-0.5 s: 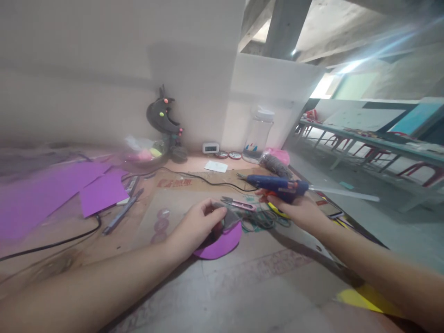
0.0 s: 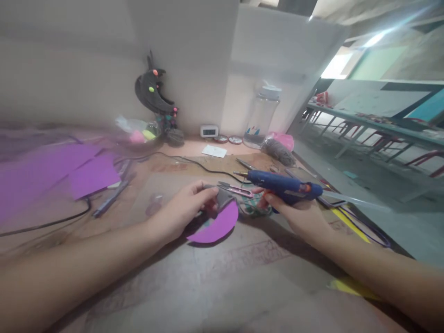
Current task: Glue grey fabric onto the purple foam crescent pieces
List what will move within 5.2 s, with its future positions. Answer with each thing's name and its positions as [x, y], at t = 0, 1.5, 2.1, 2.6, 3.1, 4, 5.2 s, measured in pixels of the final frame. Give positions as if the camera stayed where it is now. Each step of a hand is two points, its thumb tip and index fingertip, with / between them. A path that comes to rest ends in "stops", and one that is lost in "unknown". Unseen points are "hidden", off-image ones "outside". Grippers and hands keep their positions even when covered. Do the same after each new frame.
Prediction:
blue hot glue gun: [284, 186] [255, 175] [244, 188] stops
purple foam crescent with grey wrapping: [223, 218] [206, 192] stops
left hand: [220, 190]/[215, 197] [205, 171]/[200, 181] [201, 171]/[198, 183] stops
right hand: [264, 193]/[260, 199] [242, 188]/[235, 187] [235, 197]/[237, 195] [235, 198]/[240, 198] [235, 198]/[243, 200] [233, 200]/[246, 202] [236, 196]/[245, 197]

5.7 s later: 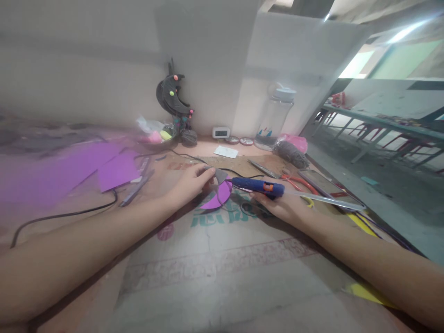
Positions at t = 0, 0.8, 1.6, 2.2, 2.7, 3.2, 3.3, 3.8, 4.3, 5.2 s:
blue hot glue gun: [258, 187] [259, 183] [261, 146] [235, 142] stops
purple foam crescent with grey wrapping: [221, 192] [222, 192] [226, 193] [227, 195] [226, 190] [228, 194] [229, 195] [224, 190] [224, 194] [226, 202]
left hand: [216, 171]/[212, 182] [217, 171]/[212, 182] [219, 170]/[213, 181] [220, 174]/[215, 185] [219, 170]/[212, 181] [224, 177]/[221, 185] [225, 179]/[223, 184] [220, 173]/[216, 181] [223, 178]/[216, 189] [227, 188]/[222, 197]
right hand: [252, 193]/[252, 191] [252, 190]/[258, 192] [256, 154]/[256, 152] [236, 149]/[238, 145] [245, 164]/[254, 171] [230, 194]/[233, 202] [230, 196]/[233, 204] [235, 214]/[231, 216] [247, 180]/[247, 186] [245, 183]/[244, 186]

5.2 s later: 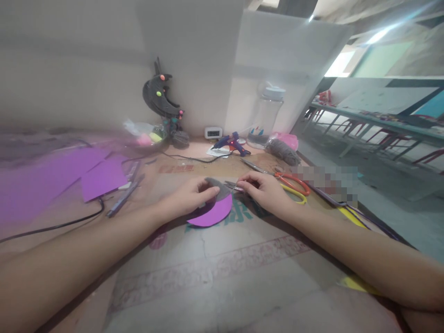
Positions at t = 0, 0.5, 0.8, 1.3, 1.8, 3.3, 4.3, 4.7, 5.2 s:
left hand: [220, 189]/[216, 199] [222, 190]/[217, 199] [221, 186]/[214, 196] [220, 187]/[219, 193] [222, 190]/[218, 198] [226, 196]/[219, 202] [228, 205]/[219, 207] [222, 203]/[218, 208] [223, 204]/[219, 208]
right hand: [239, 183]/[238, 187] [239, 183]/[237, 186] [247, 178]/[239, 166] [235, 190]/[234, 185] [236, 188]/[236, 191] [233, 193]/[233, 198] [234, 189]/[235, 197] [234, 188]/[235, 196] [233, 192]/[232, 197]

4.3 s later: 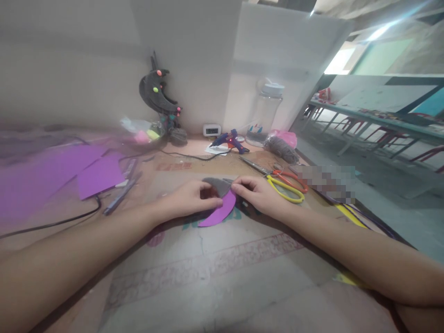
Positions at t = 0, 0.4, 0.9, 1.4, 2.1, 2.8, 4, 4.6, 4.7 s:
purple foam crescent with grey wrapping: [225, 203] [224, 200] [224, 202] [224, 206] [222, 203] [210, 175] [218, 194] [222, 200] [221, 200]
small pink thread snips: [232, 183] [232, 183] [232, 183] [232, 183] [232, 183] [232, 183] [259, 174] [254, 174] [254, 174]
left hand: [226, 202]/[217, 204] [220, 201]/[216, 206] [221, 202]/[217, 206] [222, 189]/[217, 196] [221, 185]/[218, 191] [210, 161]/[196, 177] [224, 173]/[227, 179] [225, 182]/[223, 191] [223, 183]/[220, 191]
right hand: [232, 186]/[233, 194] [232, 185]/[233, 193] [231, 189]/[230, 194] [230, 192]/[230, 198] [230, 189]/[229, 196] [254, 176]/[247, 173] [275, 170]/[258, 159] [269, 169]/[256, 162] [267, 168]/[255, 162]

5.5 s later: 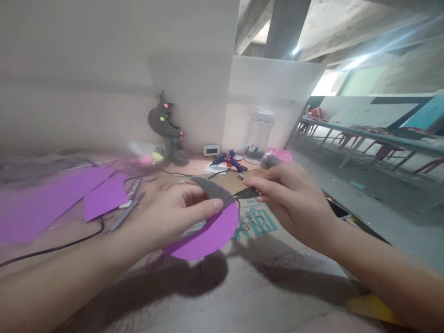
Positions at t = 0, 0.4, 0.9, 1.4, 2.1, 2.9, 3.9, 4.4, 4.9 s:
left hand: [225, 200]/[221, 211] [225, 201]/[222, 211] [224, 203]/[222, 217] [226, 204]/[223, 215] [224, 203]/[217, 218] [224, 203]/[223, 212] [224, 203]/[225, 212] [226, 201]/[228, 208] [226, 202]/[229, 204]

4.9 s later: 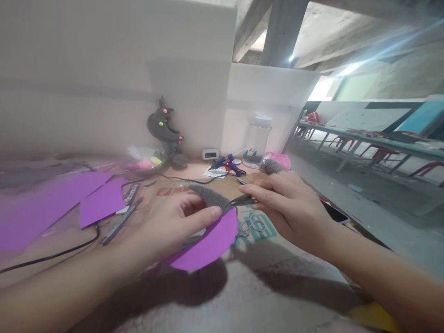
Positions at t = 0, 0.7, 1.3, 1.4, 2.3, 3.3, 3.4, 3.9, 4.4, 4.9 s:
left hand: [224, 208]/[228, 210] [223, 209]/[227, 207] [222, 210]/[224, 210] [222, 209]/[225, 210] [225, 209]/[228, 210] [223, 209]/[223, 213] [223, 209]/[223, 215] [225, 209]/[225, 217] [223, 208]/[223, 218] [224, 204]/[225, 212]
right hand: [260, 196]/[243, 192] [257, 198]/[241, 194] [258, 199]/[243, 195] [257, 201]/[243, 194] [258, 199]/[242, 193] [258, 200]/[242, 192] [258, 200]/[242, 193] [252, 203]/[239, 195] [253, 202]/[239, 196] [254, 199]/[243, 191]

